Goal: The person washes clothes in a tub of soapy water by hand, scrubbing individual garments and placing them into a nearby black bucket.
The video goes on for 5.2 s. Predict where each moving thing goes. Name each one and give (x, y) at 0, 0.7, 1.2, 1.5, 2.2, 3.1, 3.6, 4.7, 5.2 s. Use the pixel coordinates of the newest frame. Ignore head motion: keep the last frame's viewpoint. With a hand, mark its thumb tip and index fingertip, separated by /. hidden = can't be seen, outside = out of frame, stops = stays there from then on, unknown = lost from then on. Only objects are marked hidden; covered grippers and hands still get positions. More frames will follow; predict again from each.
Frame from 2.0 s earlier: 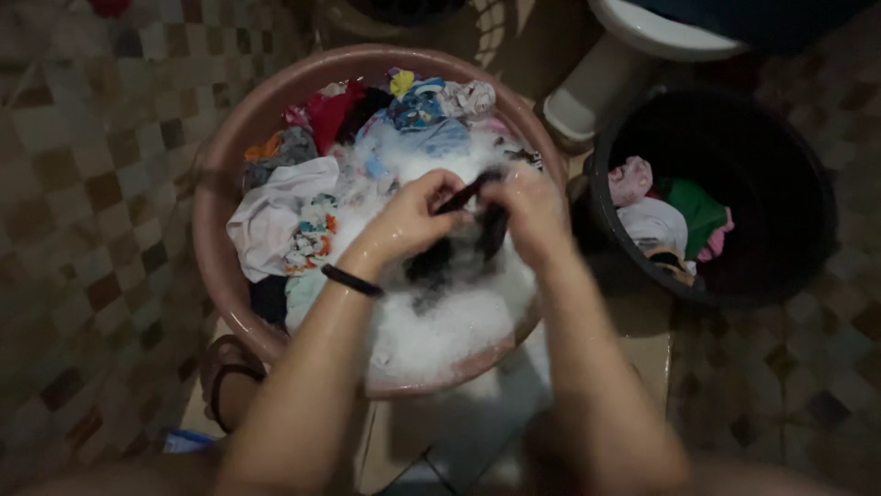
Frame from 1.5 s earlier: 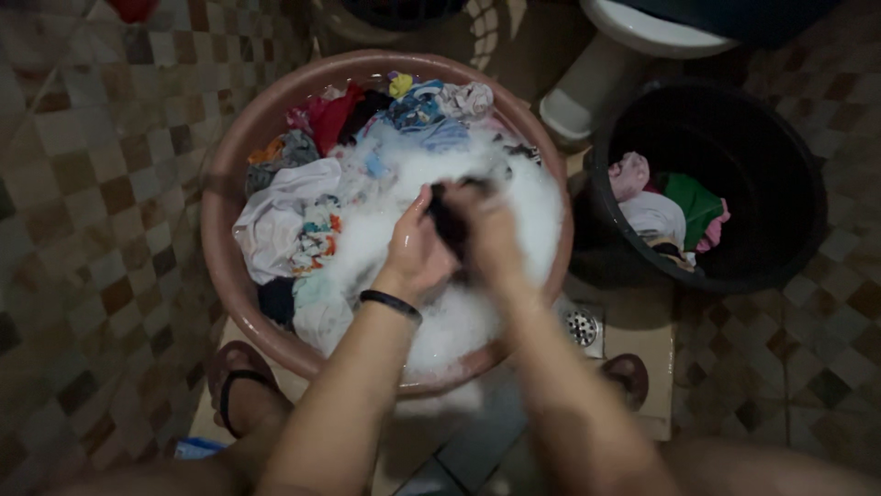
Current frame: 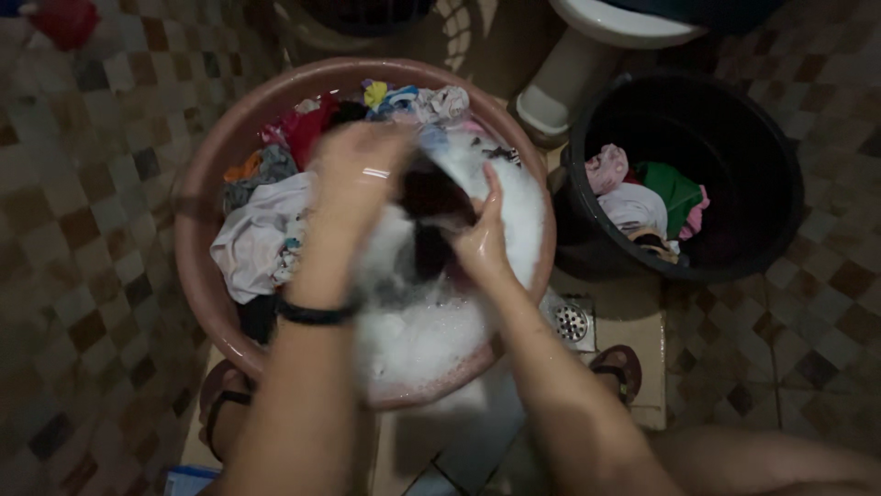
black garment: (434, 214) (432, 211) (454, 225) (566, 175) (624, 187) stops
maroon and white patterned garment: hidden hidden hidden hidden hidden (392, 178) (418, 259) (431, 267) (447, 218)
left hand: (401, 138)/(399, 146) (417, 165)/(417, 192) (478, 216)/(457, 222) (431, 175)/(406, 149) (419, 309)/(415, 295) (354, 166)/(349, 145) (404, 225)/(404, 229) (420, 267)/(416, 262) (474, 231)/(456, 185)
right hand: (438, 220)/(484, 161) (404, 243)/(448, 187) (438, 268)/(432, 255) (544, 198)/(519, 184) (430, 275)/(430, 249) (454, 215)/(436, 204) (420, 241)/(429, 228) (437, 248)/(442, 246) (451, 133)/(466, 98)

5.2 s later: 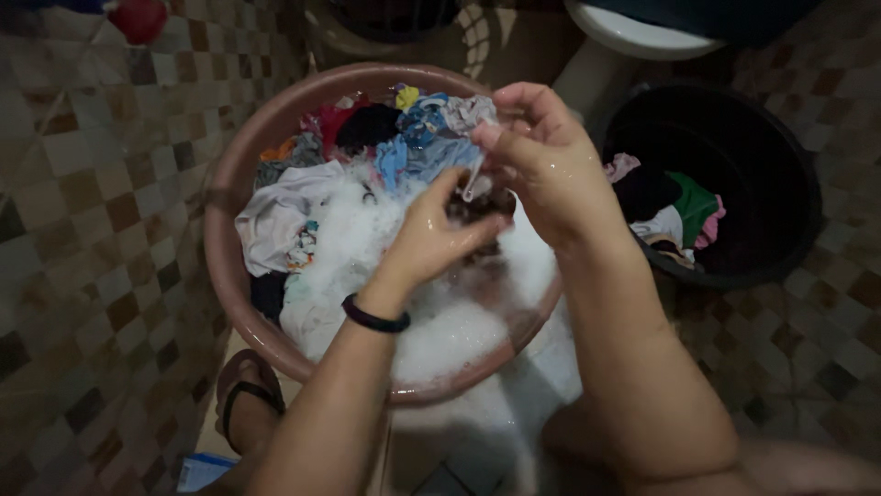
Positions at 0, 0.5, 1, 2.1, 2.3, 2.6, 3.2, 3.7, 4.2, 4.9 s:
maroon and white patterned garment: (478, 214) (463, 190) (439, 258) (438, 240) (435, 224) (449, 238) (450, 227) (460, 224) (430, 247) (445, 242)
left hand: (501, 227)/(484, 184) (379, 212)/(384, 200) (435, 267)/(432, 259) (448, 172)/(453, 169) (456, 195)/(441, 167) (447, 227)/(449, 229) (423, 185)/(435, 189) (422, 203)/(448, 205) (432, 233)/(441, 238) (444, 268)/(430, 244)
right hand: (487, 132)/(501, 100) (617, 106)/(636, 93) (440, 265)/(438, 258) (447, 226)/(454, 189) (460, 204)/(451, 197) (479, 191)/(481, 178) (485, 180)/(484, 190) (496, 188)/(488, 172) (440, 230)/(445, 238) (461, 293)/(463, 243)

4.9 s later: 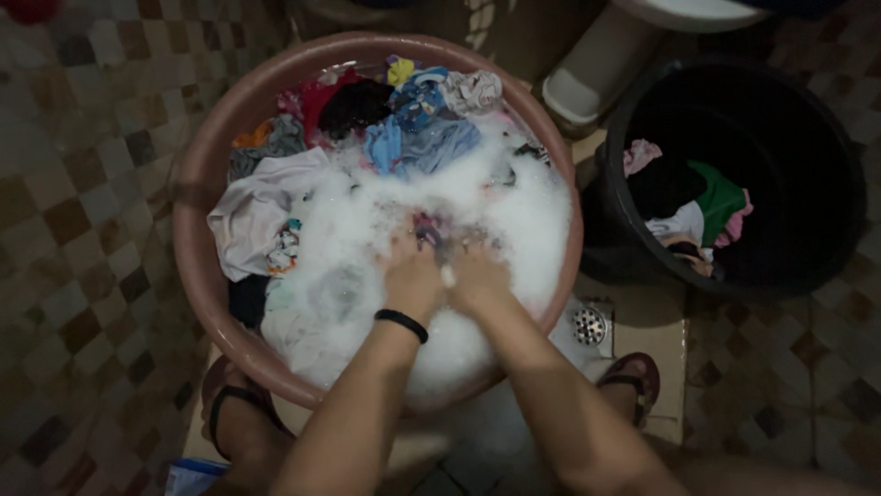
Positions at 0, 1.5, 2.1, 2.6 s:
maroon and white patterned garment: (438, 234) (459, 198) (581, 160) (688, 186)
left hand: (436, 262)/(421, 236) (469, 196)/(459, 203) (554, 207)/(549, 163) (505, 287)/(501, 276)
right hand: (454, 290)/(458, 235) (432, 243)/(442, 227) (566, 179)/(562, 171) (659, 155)/(623, 138)

